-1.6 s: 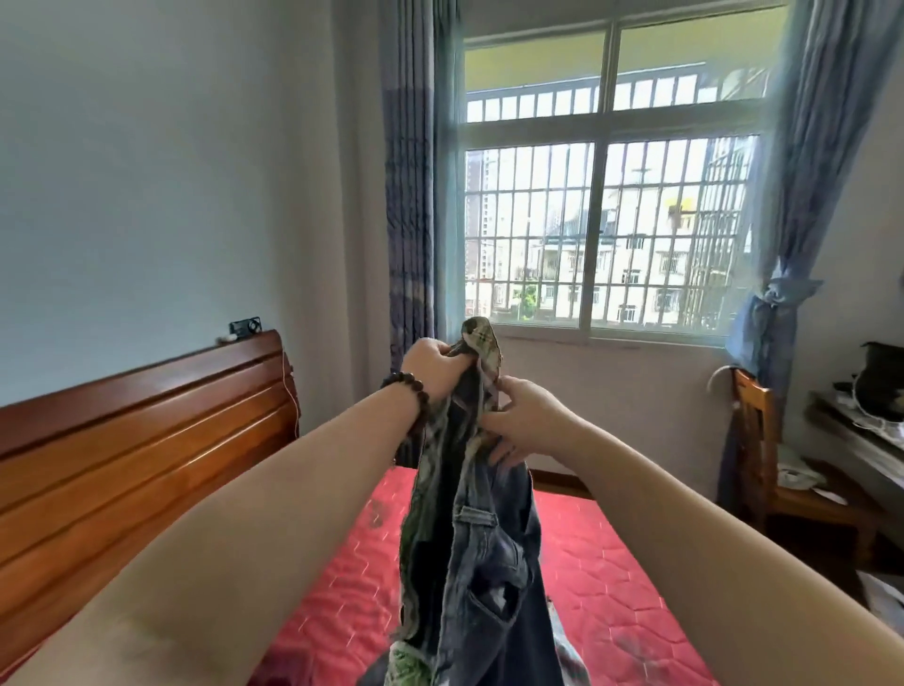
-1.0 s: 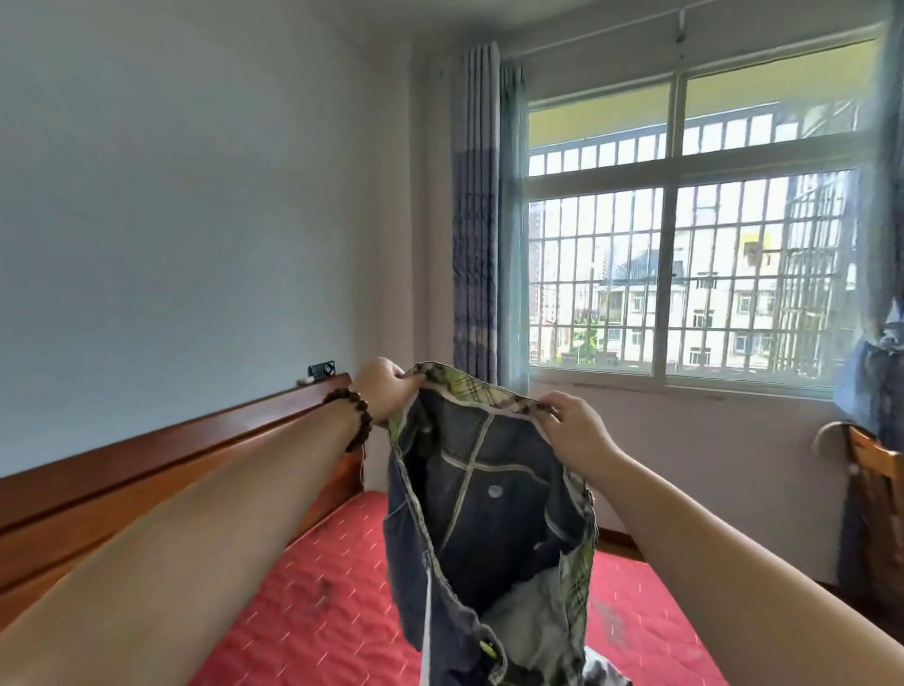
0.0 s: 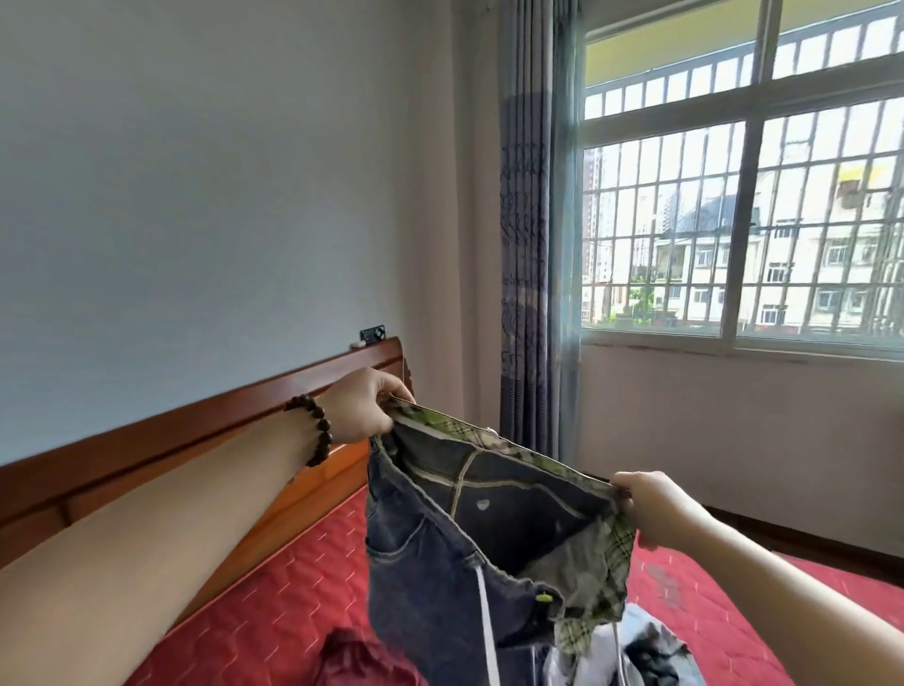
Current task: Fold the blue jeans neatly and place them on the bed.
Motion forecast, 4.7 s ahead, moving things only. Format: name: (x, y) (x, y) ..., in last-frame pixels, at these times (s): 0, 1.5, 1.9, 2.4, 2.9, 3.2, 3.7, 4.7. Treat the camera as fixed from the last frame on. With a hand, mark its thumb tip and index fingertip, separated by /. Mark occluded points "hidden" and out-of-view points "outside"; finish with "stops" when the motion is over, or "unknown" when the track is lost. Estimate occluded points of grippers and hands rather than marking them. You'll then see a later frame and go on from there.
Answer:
blue jeans: (487, 566) (482, 624) (493, 579) (535, 577) (511, 581) (537, 578) outside hidden
left hand: (386, 424)/(415, 414) (361, 596)/(379, 478) (336, 466)/(342, 462) (465, 434)/(481, 460) (568, 482)/(555, 433) (526, 418)/(531, 399) (445, 456)/(437, 391) unknown
right hand: (633, 503)/(623, 510) (628, 444)/(633, 448) (661, 404)/(652, 412) (626, 435)/(621, 448) (549, 424)/(523, 437) (625, 455)/(663, 382) (768, 452)/(764, 395) unknown

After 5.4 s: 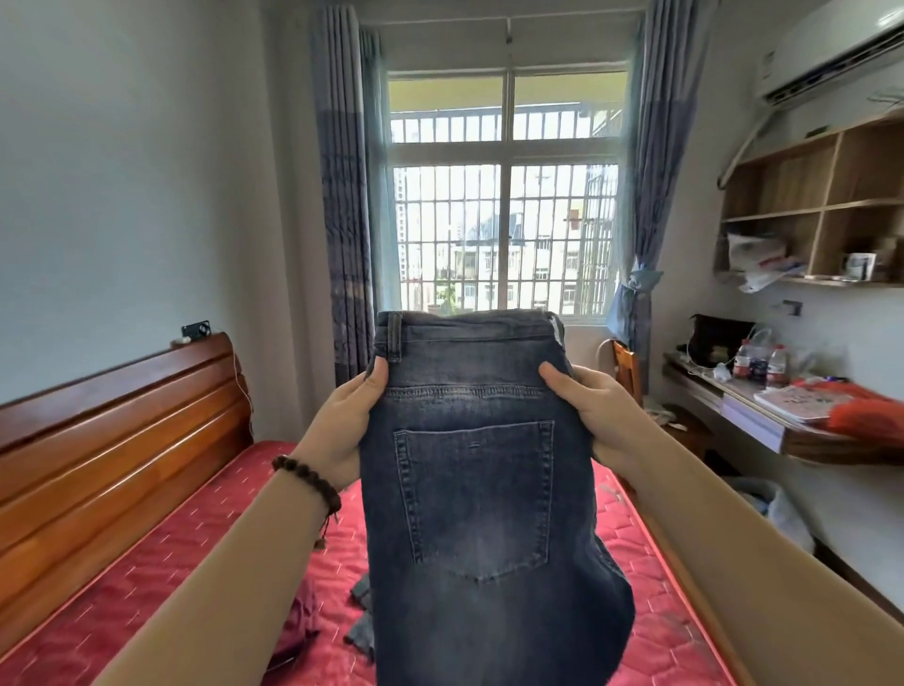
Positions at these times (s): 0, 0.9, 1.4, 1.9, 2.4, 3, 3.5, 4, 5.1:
blue jeans: (487, 523) (463, 517) (448, 506) (481, 524) (559, 601) (648, 628) (600, 602) (583, 602) outside
left hand: (389, 360)/(418, 372) (392, 334)/(433, 347) (375, 336)/(380, 328) (384, 326)/(380, 299) (510, 414)/(502, 404) (626, 455)/(606, 450) (567, 446)/(554, 444) (557, 467)/(545, 467) (535, 599)/(540, 587)
right hand: (540, 366)/(526, 370) (513, 404)/(482, 415) (476, 346)/(477, 336) (534, 304)/(526, 304) (608, 396)/(607, 387) (701, 449)/(712, 447) (623, 438)/(628, 437) (596, 463)/(604, 465) (586, 599)/(585, 581)

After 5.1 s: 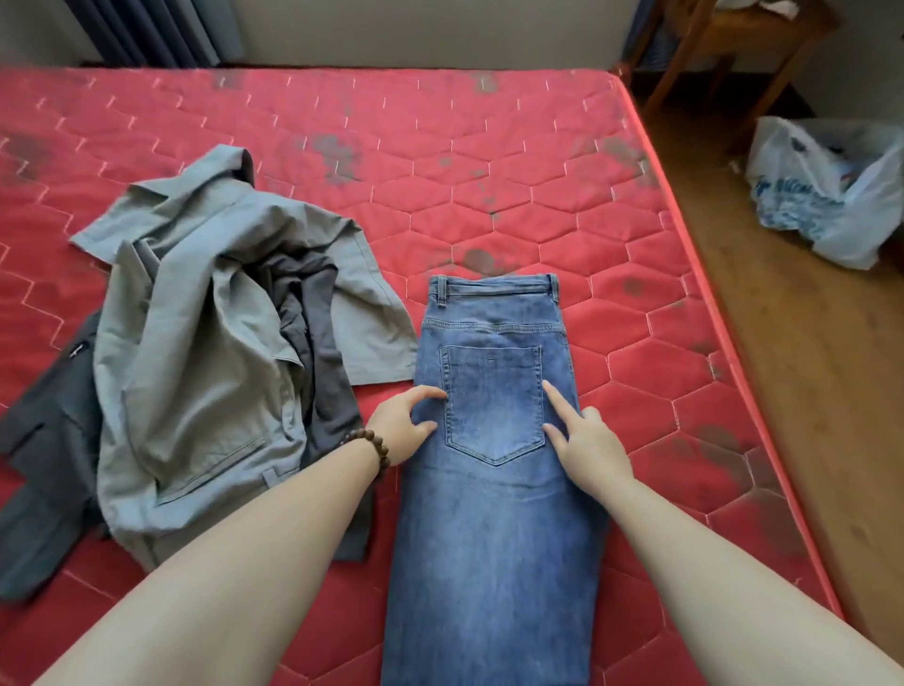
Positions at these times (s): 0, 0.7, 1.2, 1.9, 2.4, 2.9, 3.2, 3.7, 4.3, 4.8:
blue jeans: (497, 495) (498, 457) (495, 487) (495, 487) (486, 493) (477, 527) (474, 533) (475, 529) (477, 567) (483, 518)
left hand: (430, 425)/(444, 396) (470, 477)/(465, 450) (457, 657)/(454, 592) outside outside outside outside outside outside outside
right hand: (543, 419)/(547, 378) (482, 475)/(493, 439) (474, 651)/(494, 588) outside outside outside outside outside outside outside

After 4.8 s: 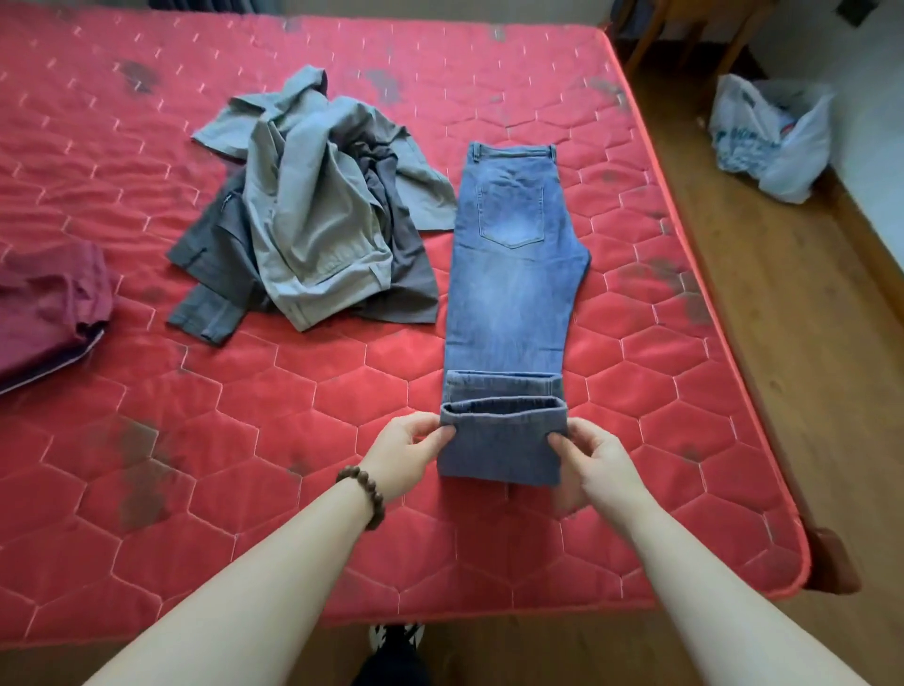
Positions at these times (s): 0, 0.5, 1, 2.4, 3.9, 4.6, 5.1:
left hand: (448, 429)/(459, 435) (460, 300)/(464, 308) (473, 334)/(480, 312) (465, 338)/(467, 339) (486, 406)/(486, 378) (486, 426)/(488, 395) (490, 346)/(490, 321)
right hand: (545, 437)/(539, 433) (543, 311)/(541, 309) (528, 347)/(527, 333) (531, 338)/(534, 324) (496, 406)/(500, 375) (488, 420)/(490, 386) (501, 344)/(502, 319)

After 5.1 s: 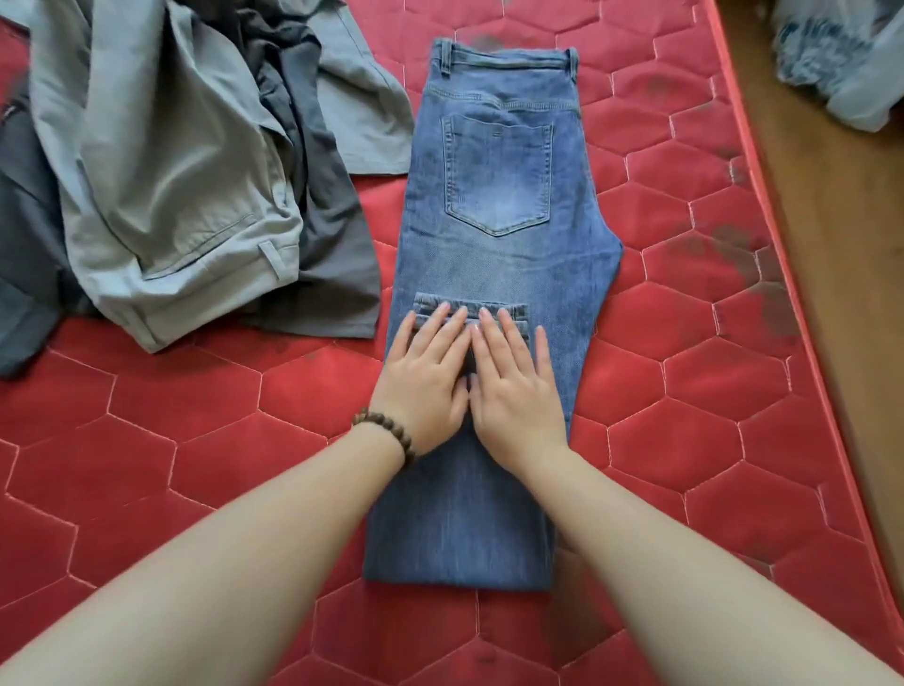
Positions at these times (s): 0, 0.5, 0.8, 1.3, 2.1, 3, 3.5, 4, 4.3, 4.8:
blue jeans: (492, 311) (492, 311) (492, 311) (509, 337) (507, 245) (499, 228) (504, 216) (504, 216) (504, 216) (504, 225)
left hand: (460, 381)/(463, 334) (430, 366)/(441, 321) (371, 398)/(428, 364) (421, 378)/(446, 377) (441, 235)/(436, 220) (438, 196)/(408, 202) (476, 224)/(474, 183) (471, 206)/(469, 186) (478, 215)/(472, 165) (472, 219)/(455, 170)
right hand: (477, 378)/(482, 331) (488, 376)/(491, 328) (588, 410)/(537, 370) (579, 408)/(520, 400) (551, 261)/(560, 238) (545, 216)/(558, 227) (532, 222)/(551, 184) (503, 200)/(508, 195) (496, 176)/(503, 132) (530, 220)/(552, 184)

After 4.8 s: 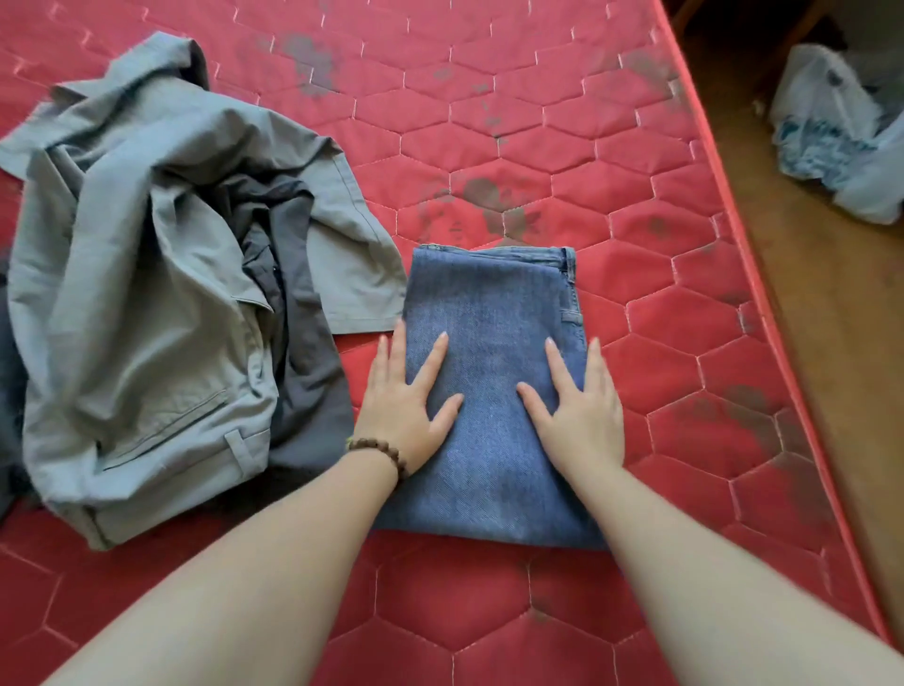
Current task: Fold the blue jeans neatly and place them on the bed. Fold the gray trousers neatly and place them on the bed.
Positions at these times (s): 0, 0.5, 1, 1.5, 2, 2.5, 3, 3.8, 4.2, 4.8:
blue jeans: (494, 399) (623, 495) (683, 523) (660, 524) (660, 524) (660, 524) (660, 524) hidden hidden hidden
light gray trousers: (148, 283) (148, 283) (148, 283) (148, 283) (148, 283) (113, 290) outside hidden hidden hidden
left hand: (459, 395)/(443, 334) (598, 542)/(576, 475) (670, 579)/(642, 503) (436, 541)/(424, 476) (159, 517)/(131, 419) outside unknown
right hand: (524, 385)/(548, 344) (698, 557)/(696, 517) (764, 613)/(771, 558) (553, 548)/(558, 497) (200, 520)/(183, 422) (128, 498)/(119, 461) unknown

